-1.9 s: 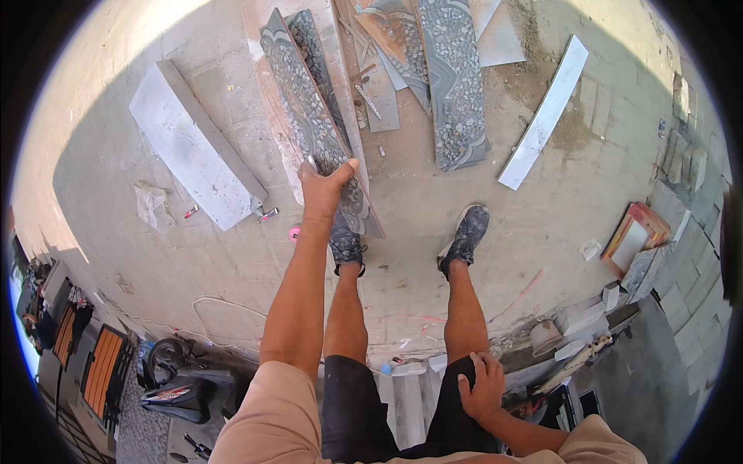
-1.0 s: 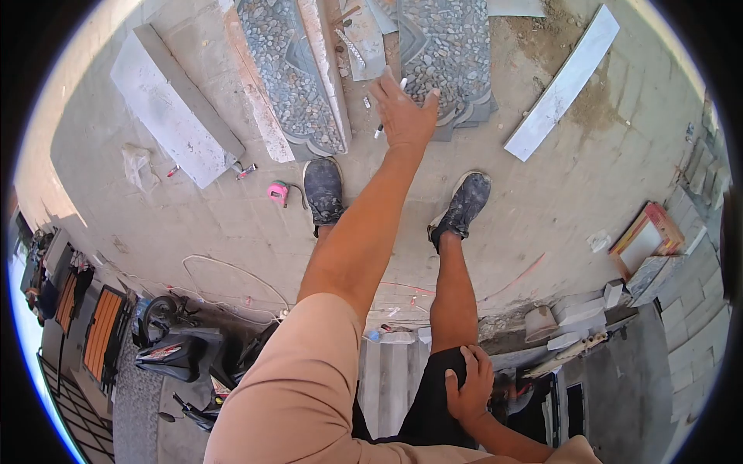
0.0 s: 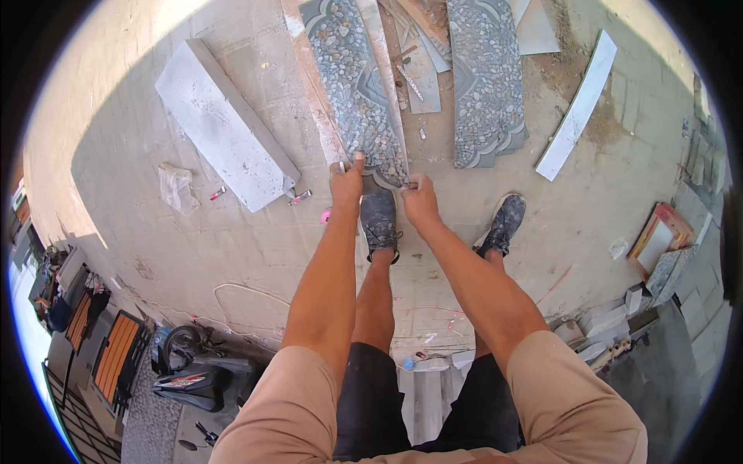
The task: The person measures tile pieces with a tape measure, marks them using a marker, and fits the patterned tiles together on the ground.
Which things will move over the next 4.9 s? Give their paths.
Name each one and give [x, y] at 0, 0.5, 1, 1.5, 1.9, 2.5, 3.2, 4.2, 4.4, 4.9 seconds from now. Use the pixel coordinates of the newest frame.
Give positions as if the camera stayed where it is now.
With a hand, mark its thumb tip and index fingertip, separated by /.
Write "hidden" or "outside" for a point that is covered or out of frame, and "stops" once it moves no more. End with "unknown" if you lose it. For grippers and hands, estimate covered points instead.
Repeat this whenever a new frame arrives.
long pebble-patterned tile strip: [358, 93] [365, 89] [632, 430] [694, 378] [712, 312] [710, 278] [682, 303] [697, 292] [695, 291] [699, 280]
tapered pebble-patterned tile piece: [674, 276] [674, 276] [674, 276] [674, 276] [674, 276] [674, 276] [681, 272] [695, 261] [698, 232] [698, 221]
black and white marker: [342, 167] [327, 211] outside hidden hidden [711, 324] [683, 340] [692, 331] [687, 333] [695, 324]
left hand: [360, 159]/[351, 163] [344, 162]/[361, 159] unknown
right hand: [405, 188]/[411, 179] [529, 281]/[491, 265] [599, 449]/[585, 443] [540, 425]/[538, 425] [570, 419]/[570, 418] [658, 354]/[659, 350] [669, 288]/[679, 283] [704, 262]/[696, 250] [705, 237]/[703, 224] [697, 229]/[701, 216]

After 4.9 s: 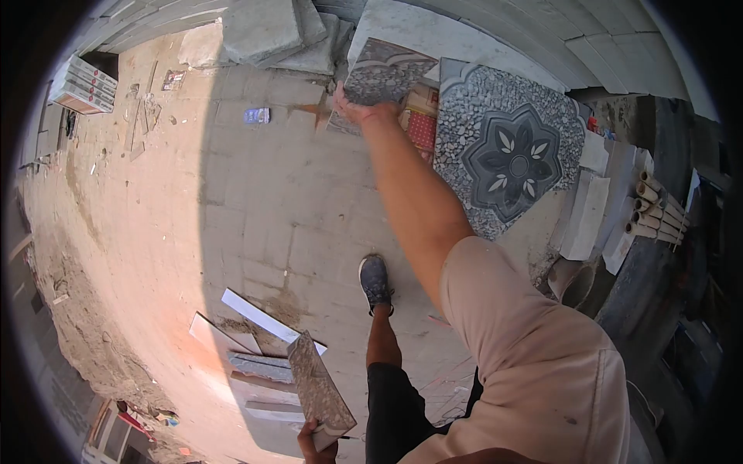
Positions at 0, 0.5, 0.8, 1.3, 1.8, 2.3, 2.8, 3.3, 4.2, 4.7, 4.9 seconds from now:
long pebble-patterned tile strip: [318, 389] [335, 345] [386, 312] [462, 229] [482, 190] [476, 170] [483, 168] stops
black and white marker: [340, 436] [375, 405] [402, 378] [458, 311] [510, 238] [517, 201] [425, 338] [261, 410] [240, 382] [279, 379] [279, 385]
left hand: [312, 422]/[319, 408] [331, 399]/[334, 375] [391, 386]/[384, 353] [490, 302]/[476, 276] [521, 230]/[518, 230] [528, 203]/[527, 209] [442, 295]/[439, 302] [251, 383]/[260, 380] [231, 366]/[240, 352] [282, 365]/[288, 356] [286, 369]/[292, 361]
right hand: [392, 89]/[364, 79] [445, 184]/[432, 188] [499, 324]/[499, 318] [516, 340]/[517, 334] [532, 337]/[532, 329] [537, 336]/[538, 328] [539, 343]/[542, 334] [569, 391]/[570, 383] [547, 424]/[544, 419] [539, 425]/[538, 421] [542, 432]/[540, 428]

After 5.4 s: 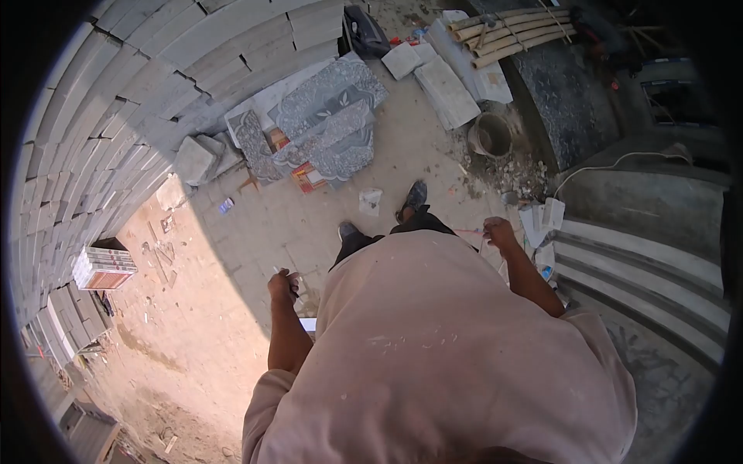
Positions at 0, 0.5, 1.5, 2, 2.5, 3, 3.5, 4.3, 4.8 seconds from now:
black and white marker: [290, 282] [287, 269] [282, 231] [282, 234] [281, 231] [283, 231] [289, 235] stops
left hand: [283, 269]/[287, 269] [284, 251]/[288, 252] [285, 222]/[290, 224] [286, 222]/[290, 226] [284, 221]/[288, 224] [287, 221]/[291, 223] [293, 224]/[295, 226] stops
right hand: [486, 226]/[483, 225] [481, 229]/[482, 229] [484, 235]/[485, 240] [487, 232]/[491, 235] [486, 231]/[487, 236] [481, 233]/[483, 236] [481, 238]/[482, 239] stops

